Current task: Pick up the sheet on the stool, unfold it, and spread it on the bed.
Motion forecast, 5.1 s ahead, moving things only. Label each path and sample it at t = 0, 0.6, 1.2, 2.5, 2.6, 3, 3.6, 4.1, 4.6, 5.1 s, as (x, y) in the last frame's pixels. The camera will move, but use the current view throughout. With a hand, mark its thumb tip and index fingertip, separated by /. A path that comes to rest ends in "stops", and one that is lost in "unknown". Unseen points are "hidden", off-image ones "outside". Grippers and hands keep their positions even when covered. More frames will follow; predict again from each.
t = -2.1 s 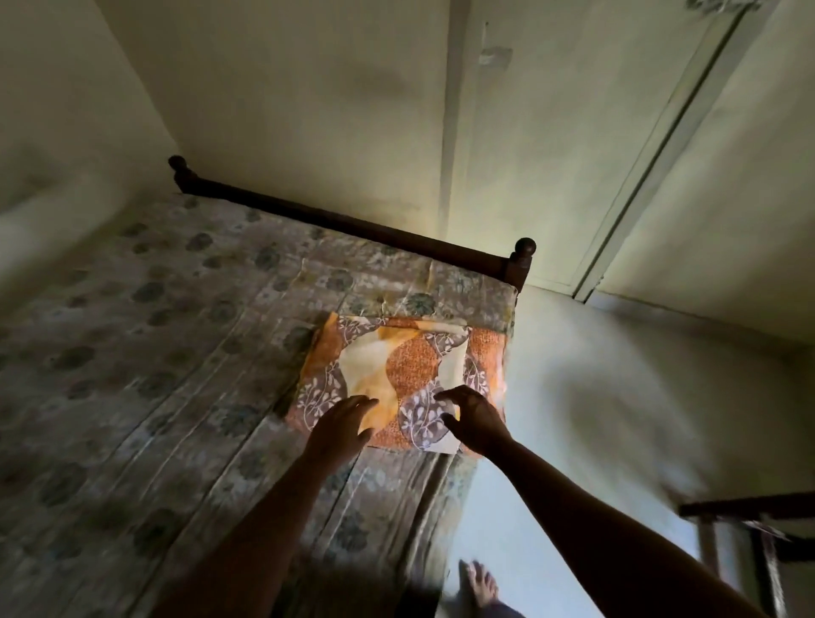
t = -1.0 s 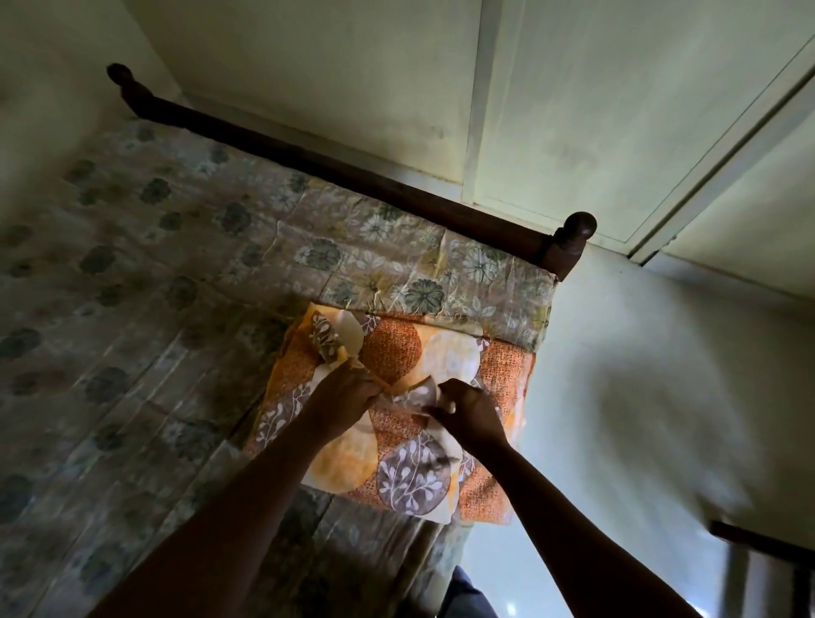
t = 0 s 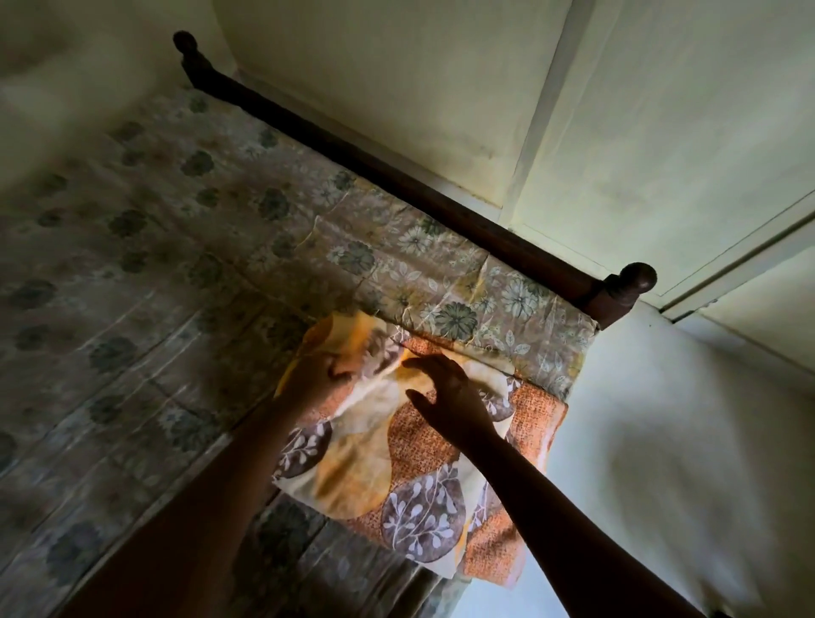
orange patterned bedsheet: (414, 443) (398, 478) outside outside outside outside outside outside outside (599, 175)
left hand: (356, 376)/(341, 382) (334, 541)/(332, 511) outside (277, 572)/(272, 554) (299, 616)/(292, 580) outside outside outside (793, 117)/(800, 109) (551, 124)/(535, 142)
right hand: (408, 394)/(402, 361) (385, 520)/(383, 501) outside outside/(245, 577) outside/(254, 582) outside unknown

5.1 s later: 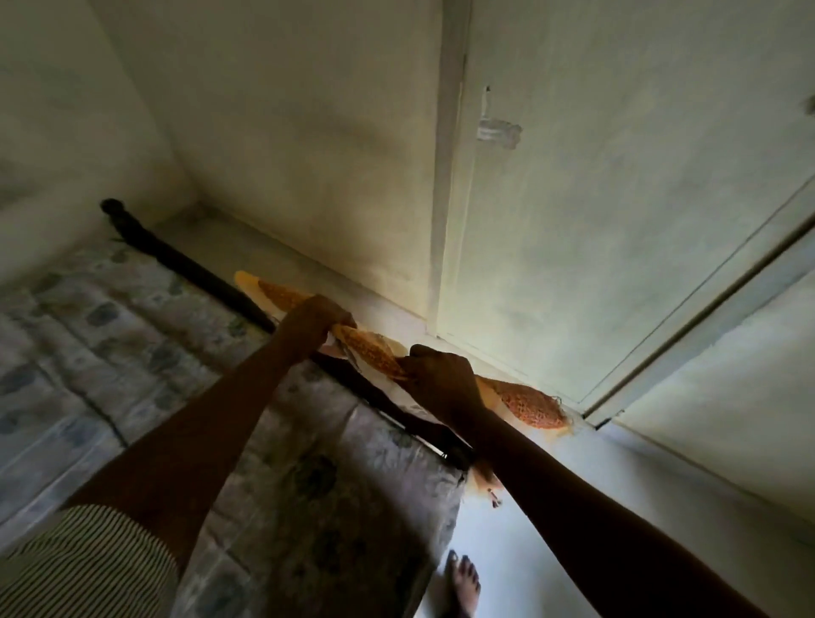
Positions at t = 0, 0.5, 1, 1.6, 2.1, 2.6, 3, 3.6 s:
orange patterned bedsheet: (395, 370) (350, 459) (374, 451) (383, 452) (325, 473) (291, 547) (291, 547) (276, 576)
left hand: (330, 340)/(337, 342) (271, 477)/(281, 455) (368, 383)/(377, 363) (367, 397)/(382, 387) (158, 597)/(150, 608) outside outside/(249, 599) outside
right hand: (385, 387)/(386, 380) (330, 525)/(331, 498) (420, 384)/(430, 366) (396, 405)/(400, 407) outside/(222, 610) outside outside/(352, 582) outside

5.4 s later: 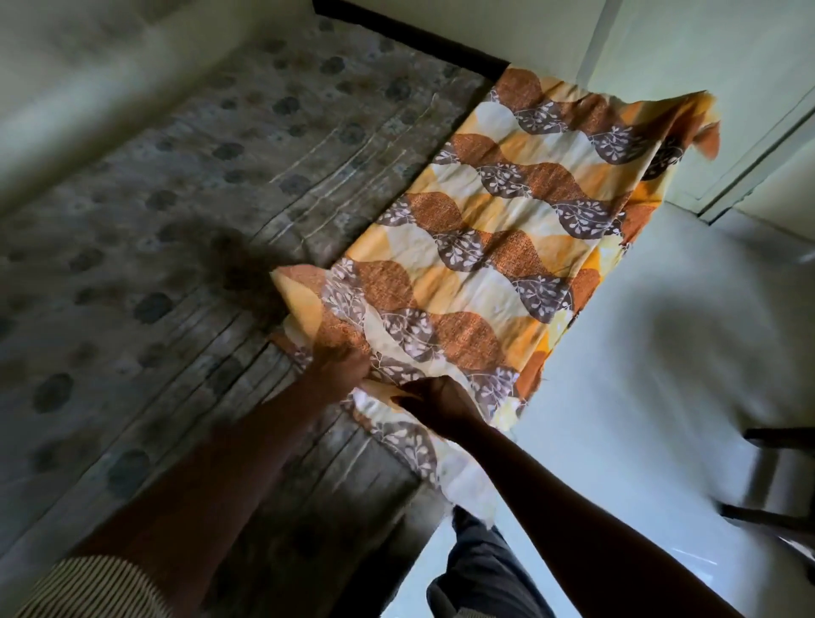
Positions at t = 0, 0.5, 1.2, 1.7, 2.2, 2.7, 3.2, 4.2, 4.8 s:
orange patterned bedsheet: hidden (377, 392) (396, 367) (347, 428) (305, 480) (306, 490) (247, 574) outside outside

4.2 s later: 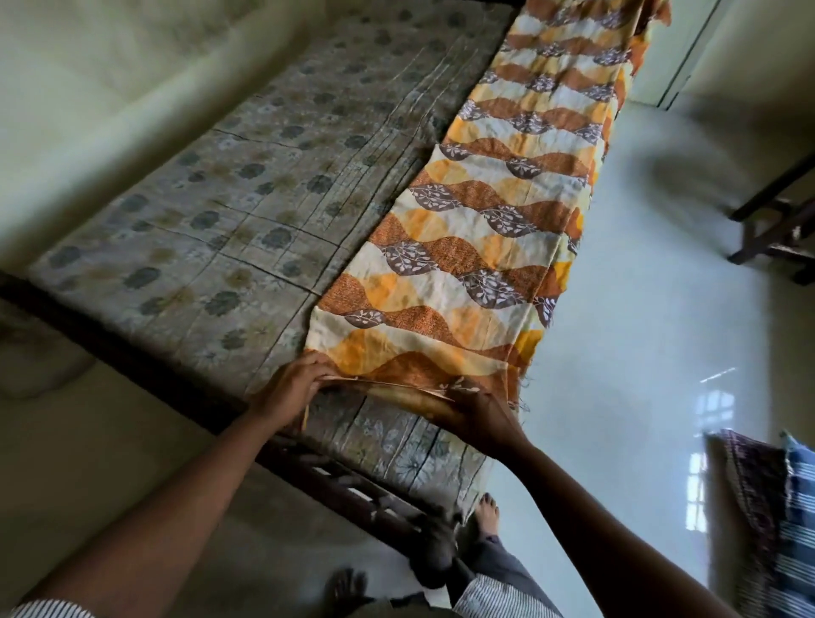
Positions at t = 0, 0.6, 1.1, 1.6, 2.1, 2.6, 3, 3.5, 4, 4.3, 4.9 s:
orange patterned bedsheet: (497, 204) (439, 274) (431, 286) (439, 283) (439, 277) (439, 273) (454, 272) (457, 282) (475, 261) (466, 252) (484, 271)
left hand: (304, 393)/(328, 381) (218, 494)/(251, 488) (329, 595)/(354, 525) (381, 554)/(381, 538) (337, 532)/(352, 544) (324, 540)/(330, 558) (305, 536)/(319, 537) (337, 552)/(356, 535) (388, 512)/(413, 482) (404, 459)/(424, 473) (313, 320)/(328, 324)
right hand: (424, 415)/(441, 422) (383, 568)/(376, 539) outside/(349, 610) outside/(417, 601) (366, 551)/(376, 532) (392, 570)/(377, 616) outside outside (422, 531)/(417, 550) (380, 506)/(386, 496) (233, 428)/(234, 411)

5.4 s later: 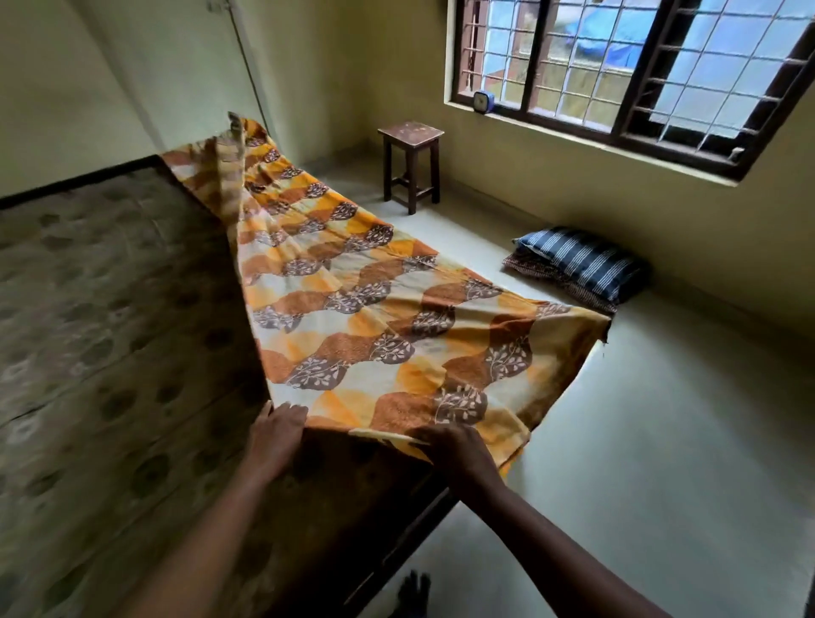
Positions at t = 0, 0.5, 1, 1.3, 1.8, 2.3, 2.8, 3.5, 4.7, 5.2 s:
orange patterned bedsheet: (363, 299) (343, 312) (333, 319) (333, 319) (333, 319) (334, 313) (327, 334) (339, 321) (362, 297) (334, 300)
left hand: (296, 417)/(302, 410) (236, 489)/(261, 463) (343, 520)/(354, 503) (462, 452)/(464, 442) (532, 325)/(531, 325) (560, 287)/(555, 289) (565, 267)/(562, 277) (566, 259)/(566, 257) (620, 261)/(620, 279) (550, 264)/(555, 246)
right hand: (414, 447)/(398, 447) (328, 568)/(327, 557) (438, 559)/(434, 545) (545, 465)/(538, 456) (594, 325)/(589, 336) (559, 307)/(569, 310) (567, 285)/(552, 281) (590, 255)/(582, 262) (615, 247)/(611, 263) (565, 256)/(562, 268)

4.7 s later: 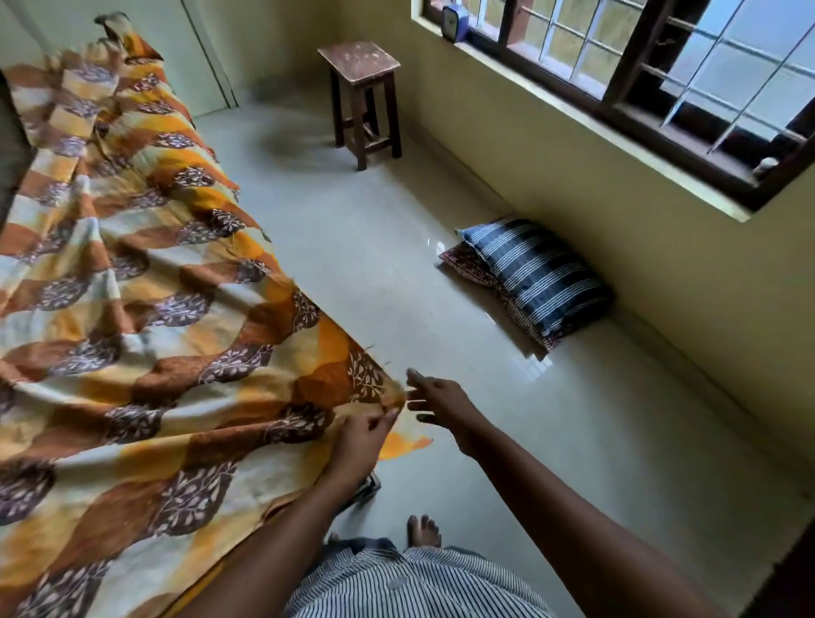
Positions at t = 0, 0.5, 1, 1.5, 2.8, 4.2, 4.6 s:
orange patterned bedsheet: (153, 325) (130, 319) (157, 325) (170, 330) outside outside outside
left hand: (398, 403)/(392, 431) (285, 388)/(310, 354) (122, 447)/(145, 431) outside outside outside outside
right hand: (405, 372)/(401, 392) (301, 385)/(305, 397) (135, 501)/(163, 494) outside outside outside outside

